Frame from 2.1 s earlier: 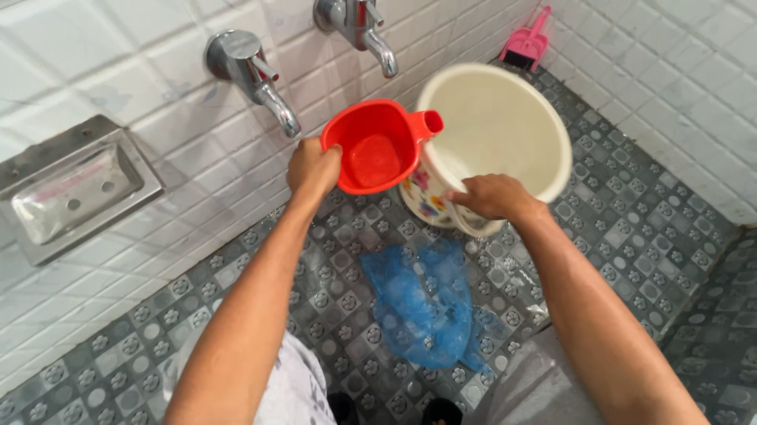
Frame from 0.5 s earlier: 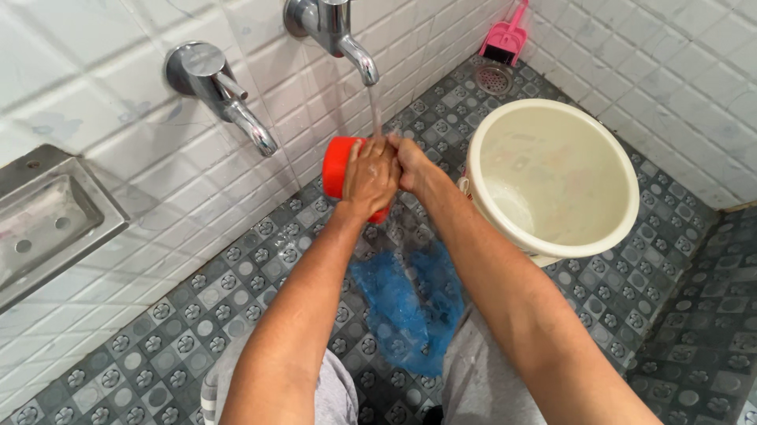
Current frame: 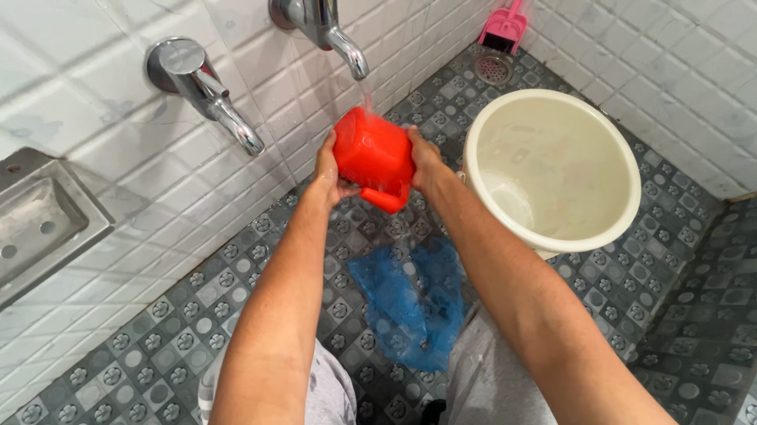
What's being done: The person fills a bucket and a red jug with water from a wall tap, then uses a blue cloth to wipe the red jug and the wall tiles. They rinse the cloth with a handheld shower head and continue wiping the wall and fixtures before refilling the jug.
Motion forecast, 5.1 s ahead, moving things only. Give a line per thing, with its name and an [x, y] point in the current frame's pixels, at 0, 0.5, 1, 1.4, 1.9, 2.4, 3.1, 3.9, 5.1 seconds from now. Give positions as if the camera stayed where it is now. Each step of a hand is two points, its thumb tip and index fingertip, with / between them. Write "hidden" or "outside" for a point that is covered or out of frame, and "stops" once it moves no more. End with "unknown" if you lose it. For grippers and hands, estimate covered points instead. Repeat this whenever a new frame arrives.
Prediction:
red plastic jug: [374, 153] [372, 138] [375, 156] [340, 173] [336, 201] [348, 197] [338, 204] [338, 195] [334, 139]
left hand: [332, 134]/[351, 145] [326, 133]/[333, 136] [324, 142]/[311, 132] [314, 178]/[314, 183] [307, 198]/[308, 203] [316, 189]/[319, 198] [306, 198]/[308, 201] [307, 194]/[311, 198] [286, 141]/[286, 152]
right hand: [413, 128]/[396, 136] [378, 171]/[368, 161] [388, 188]/[375, 179] [381, 196]/[361, 191] [377, 212]/[365, 196] [389, 203]/[378, 184] [402, 199]/[395, 166] [400, 195]/[395, 163] [380, 100]/[379, 94]

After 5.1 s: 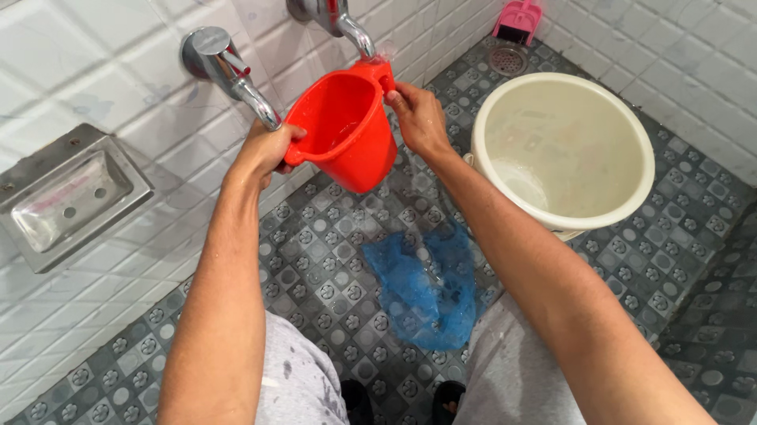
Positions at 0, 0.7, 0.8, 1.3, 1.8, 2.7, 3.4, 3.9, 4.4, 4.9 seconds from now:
red plastic jug: [343, 128] [336, 122] [336, 121] [337, 126] [343, 118] [355, 171] [410, 188] [428, 146] [386, 198] [397, 189]
left hand: [299, 130]/[299, 140] [295, 128]/[291, 138] [294, 127]/[292, 138] [293, 125]/[294, 137] [303, 115]/[301, 127] [325, 152]/[316, 162] [371, 177]/[375, 163] [370, 192]/[375, 181] [368, 184]/[369, 178] [389, 175]/[390, 171]
right hand: [386, 90]/[385, 85] [378, 78]/[372, 71] [384, 75]/[369, 67] [380, 38]/[358, 59] [354, 38]/[358, 53] [377, 147]/[383, 148] [388, 164]/[400, 174] [386, 186]/[393, 175] [385, 159]/[389, 173] [423, 59]/[441, 19]

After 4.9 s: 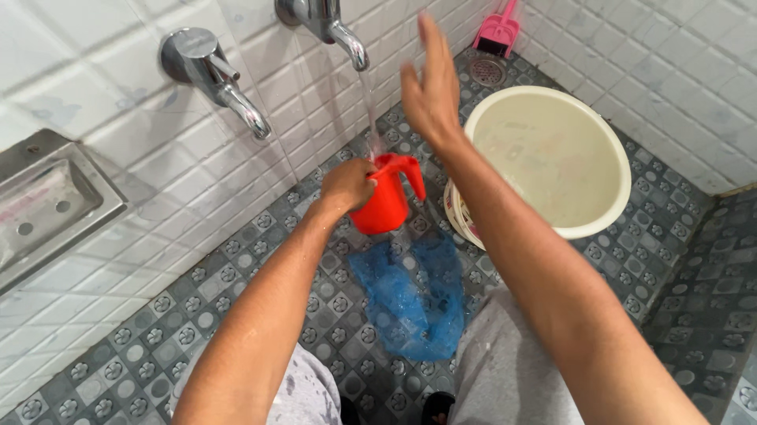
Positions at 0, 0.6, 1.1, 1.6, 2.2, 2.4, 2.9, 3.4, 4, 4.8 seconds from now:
red plastic jug: [381, 198] [383, 178] [395, 147] [386, 140] [385, 148] [373, 176] [304, 200] [289, 188] [325, 157] [384, 161]
cream floral bucket: [543, 164] [543, 164] [538, 156] [558, 106] [506, 111] [475, 108] [418, 113] [403, 120] [421, 134] [421, 134]
left hand: [372, 184]/[374, 180] [372, 160]/[370, 157] [348, 128]/[358, 134] [335, 128]/[346, 123] [340, 127]/[351, 127] [355, 145]/[356, 144] [325, 187]/[321, 177] [325, 176]/[314, 168] [370, 175]/[364, 163] [391, 191]/[377, 205]
right hand: [406, 69]/[422, 30] [431, 140]/[438, 107] [557, 170]/[566, 175] [613, 171]/[583, 155] [578, 115]/[568, 104] [500, 115]/[509, 98] [436, 165]/[426, 154] [404, 189]/[392, 165] [399, 183]/[402, 182] [400, 307]/[417, 276]

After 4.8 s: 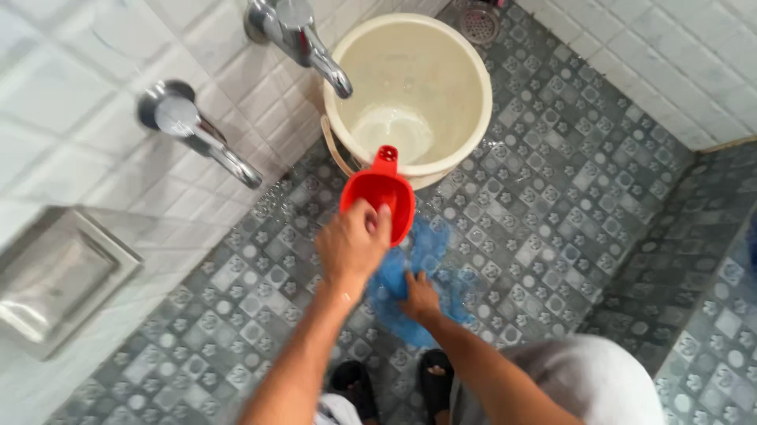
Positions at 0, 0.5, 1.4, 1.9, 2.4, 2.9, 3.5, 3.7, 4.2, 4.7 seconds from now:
blue mesh cloth: [414, 281] [451, 332] hidden hidden hidden hidden hidden hidden hidden hidden
left hand: [391, 220]/[378, 231] [397, 350]/[394, 348] outside unknown
right hand: [402, 300]/[417, 269] [478, 366]/[474, 353] unknown

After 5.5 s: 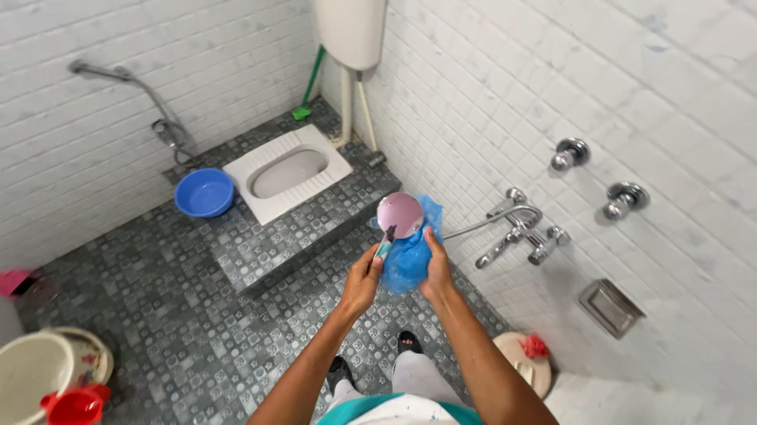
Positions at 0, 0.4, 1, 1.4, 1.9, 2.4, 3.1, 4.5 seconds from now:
blue mesh cloth: [408, 256] [412, 257] [385, 230] [346, 207] [343, 213] [400, 213] [411, 210] [375, 206]
chrome handheld shower head: [396, 223] [406, 226] [350, 232] [360, 232] [362, 231] [381, 205] [385, 222] [364, 238]
left hand: [381, 256]/[383, 242] [394, 272]/[378, 263] [342, 265]/[367, 283] [353, 255]/[371, 278] [355, 248]/[374, 272] [380, 248]/[369, 242] [371, 272]/[372, 296] [344, 265]/[362, 276]
right hand: [426, 232]/[409, 231] [412, 228]/[412, 217] [391, 251]/[389, 227] [341, 230]/[336, 201] [352, 208]/[348, 184] [412, 202]/[391, 201] [419, 198]/[413, 197] [401, 233]/[378, 212]

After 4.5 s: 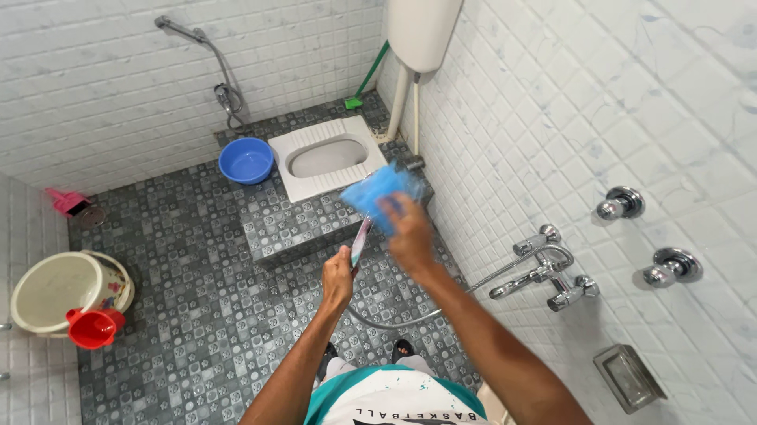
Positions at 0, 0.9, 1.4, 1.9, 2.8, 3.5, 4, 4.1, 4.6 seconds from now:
blue mesh cloth: [382, 196] [379, 246] [395, 265] [445, 281] [452, 249] [463, 230] [460, 264] [460, 259] [443, 250]
chrome handheld shower head: [365, 224] [324, 147] [298, 112] [337, 75] [479, 195] [503, 190] [500, 205] [500, 202] [493, 218]
left hand: [342, 246]/[358, 261] [321, 199]/[351, 201] [339, 171]/[347, 189] [371, 159]/[366, 174] [434, 227]/[429, 219] [472, 221]/[461, 214] [473, 232]/[463, 224] [469, 233]/[459, 226] [458, 235]/[450, 228]
right hand: [401, 228]/[383, 203] [385, 257]/[376, 230] [384, 278]/[395, 259] [443, 278]/[449, 262] [452, 247]/[458, 231] [494, 216]/[462, 211] [506, 169]/[512, 169] [519, 162]/[515, 180] [507, 168]/[506, 190]

